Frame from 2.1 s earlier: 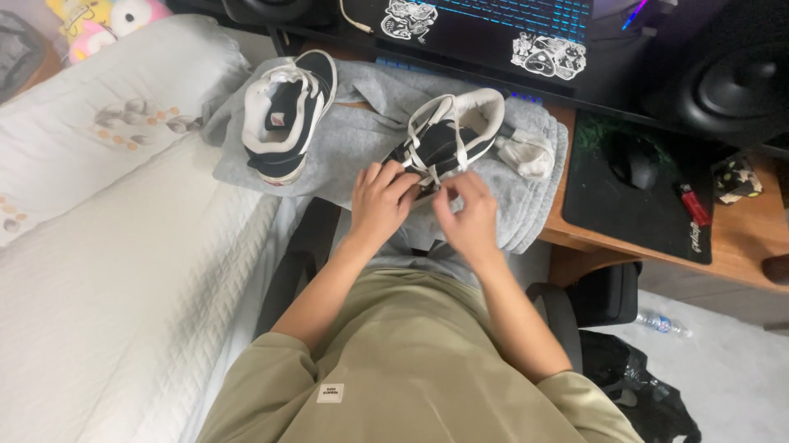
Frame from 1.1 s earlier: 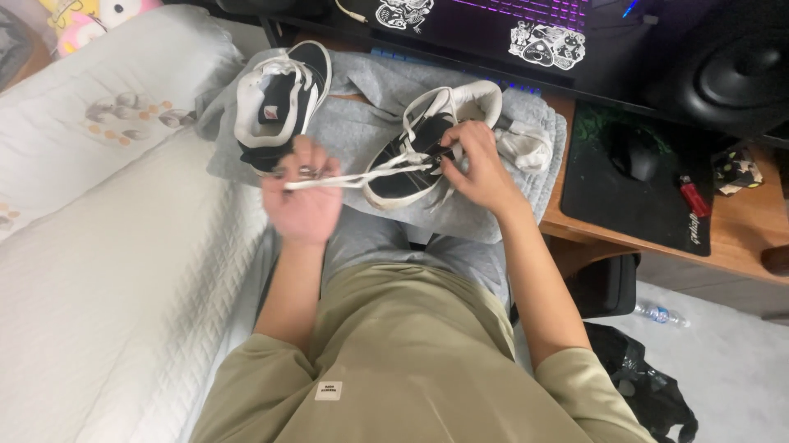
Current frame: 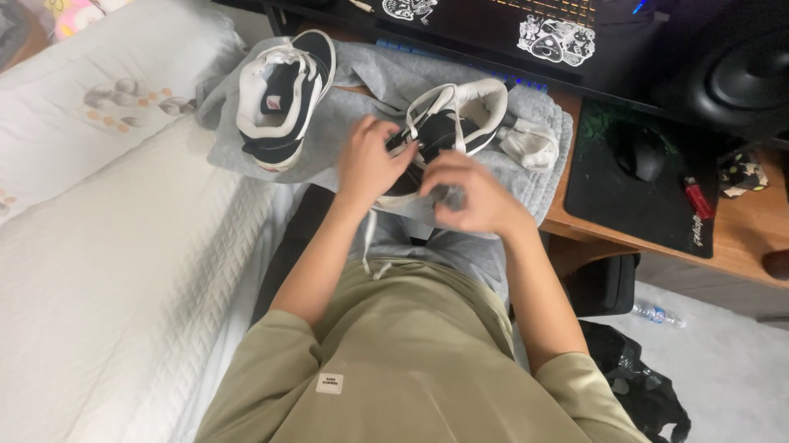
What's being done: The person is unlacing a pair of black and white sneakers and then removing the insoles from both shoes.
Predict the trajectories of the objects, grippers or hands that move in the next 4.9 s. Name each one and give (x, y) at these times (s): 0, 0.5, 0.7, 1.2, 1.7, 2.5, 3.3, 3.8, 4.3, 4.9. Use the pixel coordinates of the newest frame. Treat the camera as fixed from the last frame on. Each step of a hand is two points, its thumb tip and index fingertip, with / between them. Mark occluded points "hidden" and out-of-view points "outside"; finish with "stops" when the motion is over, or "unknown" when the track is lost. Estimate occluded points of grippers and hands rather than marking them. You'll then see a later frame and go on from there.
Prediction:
white shoelace: (417, 128) (419, 153) (413, 135) (428, 164) (428, 180) (417, 162) (419, 158) (415, 155) (411, 149) (381, 148)
left hand: (416, 148)/(397, 136) (407, 147)/(395, 157) (403, 145)/(398, 148) (404, 139)/(396, 143) (405, 128)/(402, 137) (395, 130)/(388, 130) (398, 126)/(404, 121) (401, 127)/(405, 125) (400, 130)/(410, 92) (325, 90)/(329, 86)
right hand: (430, 207)/(422, 193) (412, 136)/(413, 134) (415, 128)/(419, 121) (447, 208)/(449, 178) (424, 137)/(413, 126) (418, 126)/(417, 124) stops

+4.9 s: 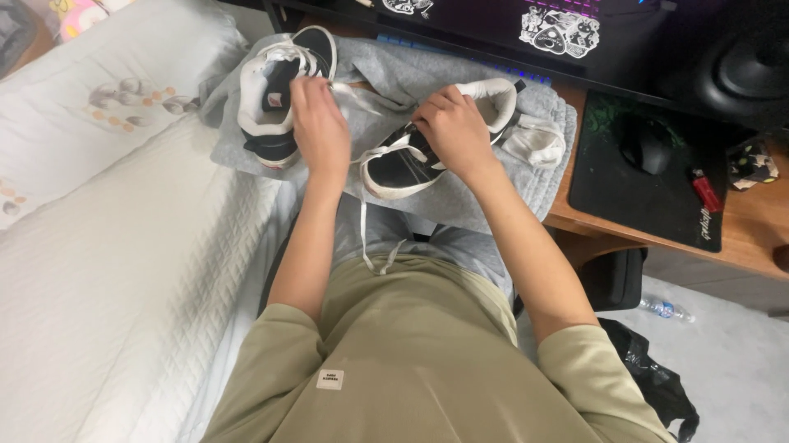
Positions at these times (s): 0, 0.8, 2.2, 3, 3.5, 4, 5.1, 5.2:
white shoelace: (380, 145) (412, 145) (392, 135) (378, 123) (414, 133) (533, 156) (537, 148) (537, 148)
left hand: (322, 88)/(327, 84) (417, 132)/(419, 114) (408, 164)/(402, 164) (419, 166)/(407, 174) (429, 174)/(410, 171) (420, 164)/(412, 166) (435, 176)/(408, 171) (432, 166)/(417, 165)
right hand: (417, 120)/(418, 120) (435, 163)/(438, 151) (434, 159)/(438, 153) (414, 149)/(427, 146) (449, 138)/(452, 107) (639, 156)/(650, 145) (444, 129)/(437, 124) (449, 114)/(443, 109)

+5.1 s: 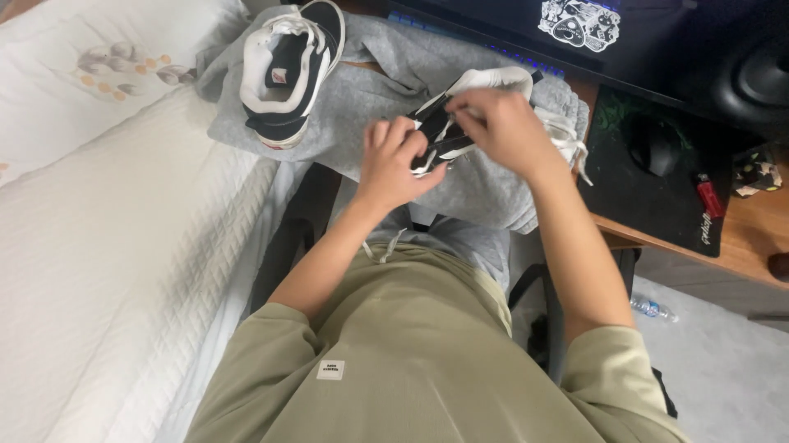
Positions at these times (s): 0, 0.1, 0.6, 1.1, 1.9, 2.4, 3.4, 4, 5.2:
white shoelace: (549, 138) (549, 138) (429, 152) (422, 148) (403, 138) (378, 138) (372, 168) (397, 212) (416, 191)
left hand: (443, 164)/(417, 156) (441, 153)/(425, 151) (407, 165)/(404, 170) (417, 167)/(419, 158) (386, 164)/(387, 150) (429, 164)/(420, 141) (434, 242)/(432, 235) (413, 141)/(399, 142) (421, 142)/(408, 136)
right hand: (457, 115)/(450, 110) (463, 100)/(457, 94) (449, 144)/(450, 133) (448, 146)/(446, 138) (446, 144)/(446, 137) (445, 146)/(446, 137) (418, 193)/(401, 153) (431, 137)/(415, 114) (449, 114)/(473, 109)

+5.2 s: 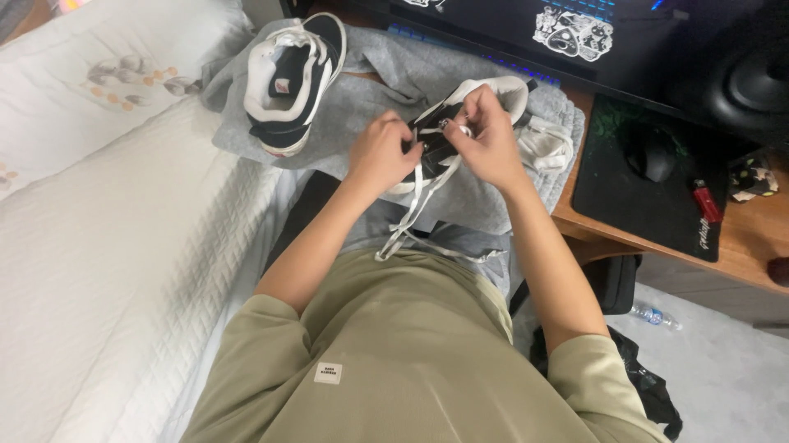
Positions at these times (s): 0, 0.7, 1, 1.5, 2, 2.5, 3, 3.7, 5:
white shoelace: (417, 197) (417, 197) (395, 189) (441, 204) (472, 147) (439, 186) (503, 112) (438, 164) (521, 37)
left hand: (422, 150)/(409, 144) (411, 150)/(396, 143) (345, 108)/(347, 101) (430, 149)/(442, 126) (431, 142)/(434, 137) (417, 154)/(429, 128) (429, 158)/(428, 117) (422, 125)/(426, 125) (507, 165)/(517, 108)
right hand: (449, 122)/(471, 118) (451, 122)/(471, 122) (453, 119)/(467, 119) (460, 139)/(463, 127) (554, 151)/(555, 129) (439, 128)/(445, 132) (600, 103)/(607, 80) (441, 144)/(446, 132) outside

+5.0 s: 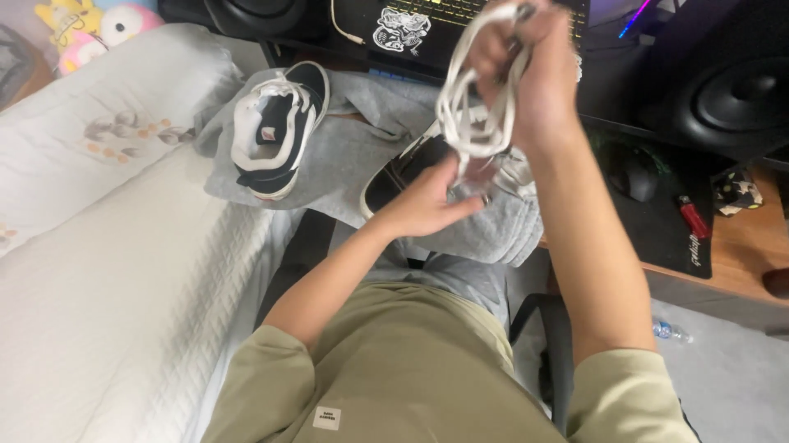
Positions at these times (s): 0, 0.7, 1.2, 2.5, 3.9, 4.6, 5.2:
black and white sneaker: (429, 160) (429, 160) (429, 160) (432, 162) (440, 182) stops
white shoelace: (476, 92) (343, 111) (362, 131) (351, 141) stops
crumpled white wipe: (518, 175) (518, 175) hidden (519, 160) (445, 164) (435, 154) (448, 153)
left hand: (483, 202)/(488, 147) (330, 109)/(324, 70) (391, 147)/(379, 93) (483, 150)/(468, 132) (446, 131)/(462, 127) stops
right hand: (521, 26)/(515, 40) (360, 139)/(350, 119) (458, 167)/(454, 137) (521, 169)/(533, 141) (465, 177)/(443, 171) (450, 167)/(438, 153) (469, 160)/(457, 148)

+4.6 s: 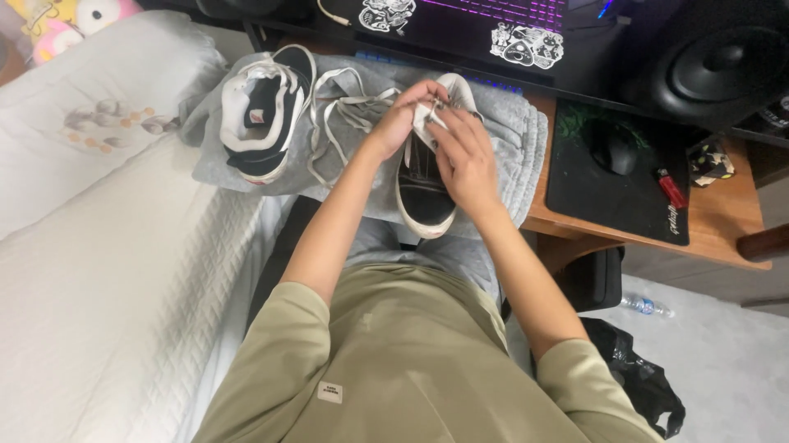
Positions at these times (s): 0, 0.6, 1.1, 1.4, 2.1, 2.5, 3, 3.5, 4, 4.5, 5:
crumpled white wipe: (428, 121) (440, 122) (423, 129) (408, 225) (458, 175) (484, 138) (486, 132) (449, 190) (444, 185) (411, 159) (408, 170)
left hand: (433, 106)/(444, 100) (435, 104)/(447, 100) (436, 107)/(444, 92) (438, 108)/(442, 95) (437, 108)/(436, 90) (437, 102)/(435, 91) (442, 101)/(447, 99) (466, 115)/(452, 111) (448, 110)/(428, 112) (417, 98)/(405, 103) (430, 103)/(419, 106)
right hand: (442, 138)/(429, 124) (459, 133)/(448, 120) (444, 137)/(427, 134) (437, 225)/(410, 234) (479, 185)/(482, 161) (494, 157)/(498, 134) (491, 156)/(498, 132) (483, 200)/(461, 192) (464, 196)/(449, 186) (425, 182)/(412, 167) (426, 185)/(412, 176)

